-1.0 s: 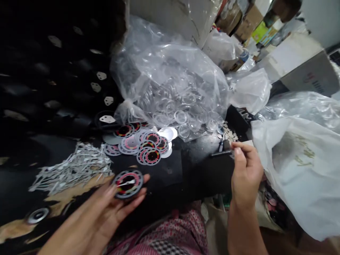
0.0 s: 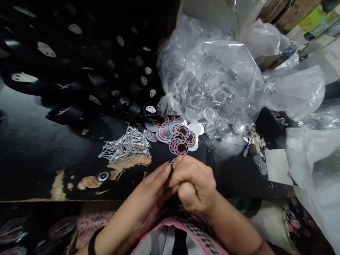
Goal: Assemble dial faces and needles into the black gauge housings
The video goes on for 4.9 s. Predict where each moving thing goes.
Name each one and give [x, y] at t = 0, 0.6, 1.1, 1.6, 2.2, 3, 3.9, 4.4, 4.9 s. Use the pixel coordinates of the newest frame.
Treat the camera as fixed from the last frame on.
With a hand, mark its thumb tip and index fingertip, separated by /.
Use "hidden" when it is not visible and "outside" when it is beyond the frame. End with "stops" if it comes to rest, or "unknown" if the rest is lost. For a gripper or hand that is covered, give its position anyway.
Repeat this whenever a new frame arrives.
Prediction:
black gauge housing with dial: [174, 166] [176, 166] [166, 168] [167, 167] [168, 166] [161, 174] hidden hidden hidden
black gauge housing: [65, 113] [65, 113] [65, 113] [65, 113] [65, 113] [65, 113] [118, 154] [146, 175] [135, 174]
black pen-shaped tool: [223, 160] [243, 154] [245, 156] stops
round printed dial face: hidden hidden hidden hidden hidden hidden [177, 146] [182, 148] [159, 161]
silver gauge needle: [176, 168] [176, 167] [173, 166] [170, 166] [168, 165] hidden hidden hidden hidden
clear plastic gauge cover: hidden hidden hidden hidden [224, 130] [161, 177] hidden hidden hidden
left hand: [176, 166]/[179, 166] [168, 163]/[175, 158] [165, 166]/[167, 156] unknown
right hand: [171, 183]/[169, 194] [256, 149]/[249, 147] [170, 167]/[170, 170] [188, 151]/[186, 151] [216, 131]/[212, 125] [162, 154]/[168, 171] [148, 182]/[137, 166] [183, 150]/[185, 143] [164, 164]/[168, 153]

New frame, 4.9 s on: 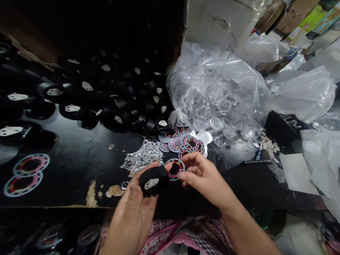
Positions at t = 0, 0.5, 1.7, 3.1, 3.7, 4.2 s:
black gauge housing: [154, 181] [170, 171] [136, 188] [155, 167] [165, 172] [162, 177]
round printed dial face: [174, 169] [172, 176] [135, 189] [154, 168] [165, 176] [162, 178]
silver gauge needle: hidden hidden hidden [160, 174] [168, 178] [163, 177]
left hand: [137, 176]/[154, 166] [164, 171]/[167, 160] [141, 188]/[140, 178] [154, 166]/[153, 157] [170, 177]/[166, 169] [163, 172]/[160, 164]
right hand: [178, 172]/[181, 162] [178, 171]/[172, 164] [163, 163]/[167, 163] [164, 173]/[165, 178] [174, 175]/[176, 186] [186, 179]/[198, 192]

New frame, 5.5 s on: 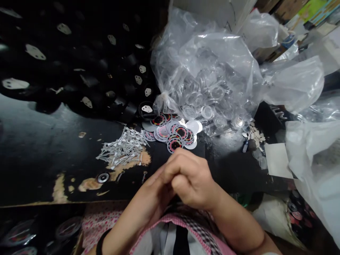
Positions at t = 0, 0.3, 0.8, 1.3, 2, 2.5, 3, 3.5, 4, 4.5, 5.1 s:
black gauge housing: hidden [177, 169] [165, 166] [163, 164] [167, 160] [162, 174] hidden hidden hidden hidden hidden
black gauge housing: hidden hidden hidden hidden hidden hidden hidden [77, 119] [147, 173] [140, 171] [139, 161]
round printed dial face: hidden [177, 168] [166, 168] [165, 167] [167, 159] hidden hidden hidden hidden hidden hidden
silver gauge needle: hidden [177, 167] [166, 168] hidden hidden hidden hidden hidden hidden hidden hidden
clear plastic gauge cover: hidden hidden hidden hidden [169, 157] [162, 176] hidden hidden hidden hidden hidden
left hand: [176, 166]/[181, 162] [171, 165]/[176, 164] [161, 165]/[163, 152] [159, 166]/[160, 155] [157, 154]/[166, 153] [173, 174]/[170, 158] [45, 192]/[40, 164] [99, 135]/[87, 101] [142, 177]/[143, 159] [127, 162]/[141, 156] [128, 157]/[143, 150]
right hand: [177, 175]/[171, 193] [255, 145]/[251, 142] [172, 171]/[170, 170] [173, 157]/[174, 161] [182, 147]/[172, 136] [161, 151]/[166, 169] [143, 170]/[146, 178] [147, 172]/[147, 170] [161, 163]/[166, 156] [175, 152]/[179, 139] [173, 151]/[171, 142]

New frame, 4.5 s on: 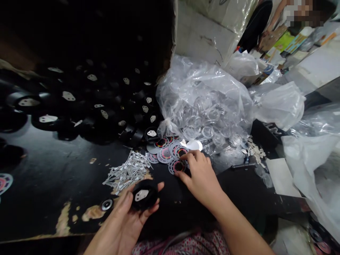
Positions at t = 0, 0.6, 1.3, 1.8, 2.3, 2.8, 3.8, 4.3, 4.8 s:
black gauge housing: [144, 194] [144, 184] [160, 185] [155, 203] [114, 192] [123, 190] [153, 184] [148, 202] hidden
round printed dial face: [177, 167] [175, 174] [161, 189] [154, 206] [110, 194] [121, 192] [154, 186] hidden hidden
left hand: [133, 185]/[146, 178] [135, 180]/[148, 172] [153, 189]/[157, 175] [159, 201]/[160, 187] [116, 189]/[121, 177] [121, 193]/[125, 180] [156, 189]/[152, 182] [148, 208]/[147, 197] unknown
right hand: [178, 171]/[180, 158] [176, 171]/[174, 163] [164, 179]/[169, 179] [162, 196]/[160, 189] [143, 182]/[148, 183] [145, 188]/[149, 186] [160, 187]/[162, 194] [157, 203]/[160, 216] [191, 187]/[199, 194]

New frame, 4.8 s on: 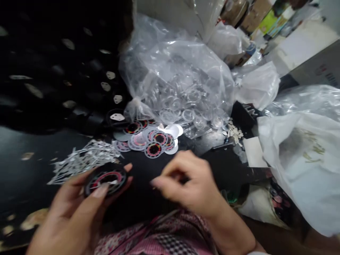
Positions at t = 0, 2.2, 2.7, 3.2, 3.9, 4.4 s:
black gauge housing: hidden hidden [154, 172] [150, 171] [144, 176] [141, 161]
round printed dial face: hidden hidden [154, 171] [151, 173] [144, 176] [141, 159]
silver gauge needle: hidden hidden [153, 171] [151, 172] [143, 176] hidden
clear plastic gauge cover: hidden hidden hidden hidden [179, 113] [140, 158]
right hand: [165, 172]/[175, 178] [158, 179]/[152, 191] [235, 137]/[230, 135] [154, 172]/[154, 171] [177, 111]/[180, 107] [141, 178]/[138, 153]

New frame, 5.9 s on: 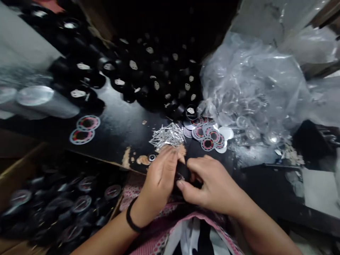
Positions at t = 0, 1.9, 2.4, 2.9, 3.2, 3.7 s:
black gauge housing: hidden hidden hidden [167, 122] [158, 122] [181, 159]
left hand: [175, 152]/[184, 168] [163, 48]/[161, 45] [160, 64]/[156, 58] [171, 134]/[169, 120] [160, 122]/[162, 112] [174, 169]/[175, 147]

